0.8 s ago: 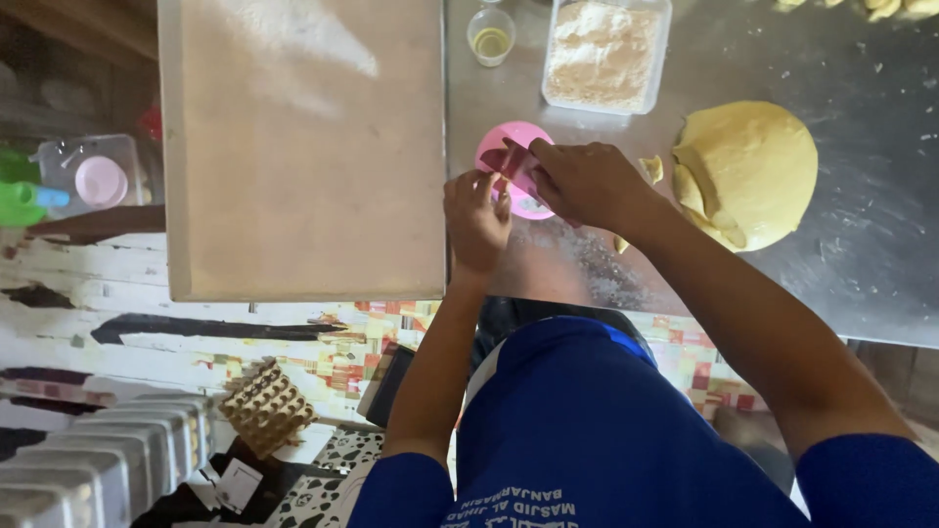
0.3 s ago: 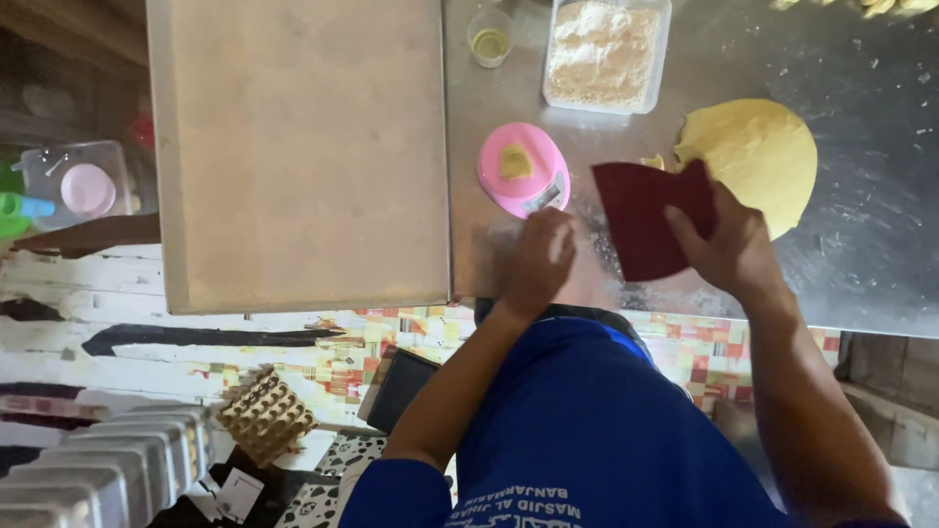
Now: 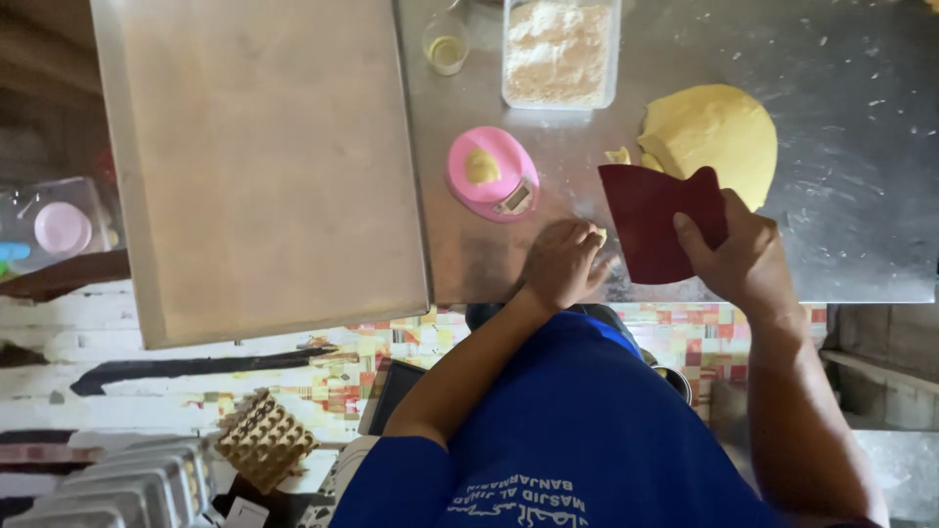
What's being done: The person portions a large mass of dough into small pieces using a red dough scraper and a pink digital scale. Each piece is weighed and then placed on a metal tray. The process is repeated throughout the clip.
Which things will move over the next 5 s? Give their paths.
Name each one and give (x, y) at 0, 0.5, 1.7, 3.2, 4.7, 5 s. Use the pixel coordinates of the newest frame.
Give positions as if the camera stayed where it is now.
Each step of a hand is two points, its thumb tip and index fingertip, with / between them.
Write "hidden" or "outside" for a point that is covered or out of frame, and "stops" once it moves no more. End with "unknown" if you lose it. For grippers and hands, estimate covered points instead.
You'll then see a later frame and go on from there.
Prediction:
dark red dough scraper: (657, 220) (546, 196) (666, 257) (803, 254) (685, 167) (665, 131)
small yellow dough portion: (481, 167) (481, 167) (481, 167) outside hidden hidden
left hand: (613, 254)/(603, 237) (475, 193)/(464, 185) (518, 225)/(519, 218) outside (635, 194)/(642, 161) (643, 185)/(640, 174)
right hand: (684, 223)/(702, 218) (555, 199)/(575, 184) (690, 260)/(705, 254) (833, 263)/(847, 259) (702, 161)/(709, 168) (680, 139)/(690, 135)

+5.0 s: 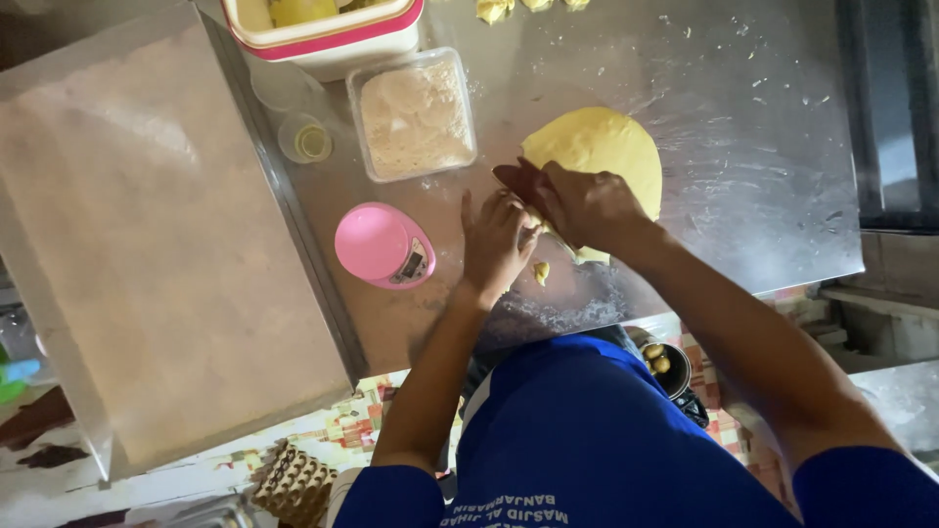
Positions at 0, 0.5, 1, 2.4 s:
dark red dough scraper: (528, 188) (595, 239) (593, 250) (493, 267)
small yellow dough portion: (536, 220) (544, 241) (538, 243) (349, 263)
left hand: (537, 229)/(527, 223) (536, 250)/(524, 225) (532, 251)/(531, 246) (344, 312)/(340, 308)
right hand: (544, 193)/(554, 186) (603, 240)/(622, 233) (600, 236)/(624, 232) (512, 264)/(530, 236)

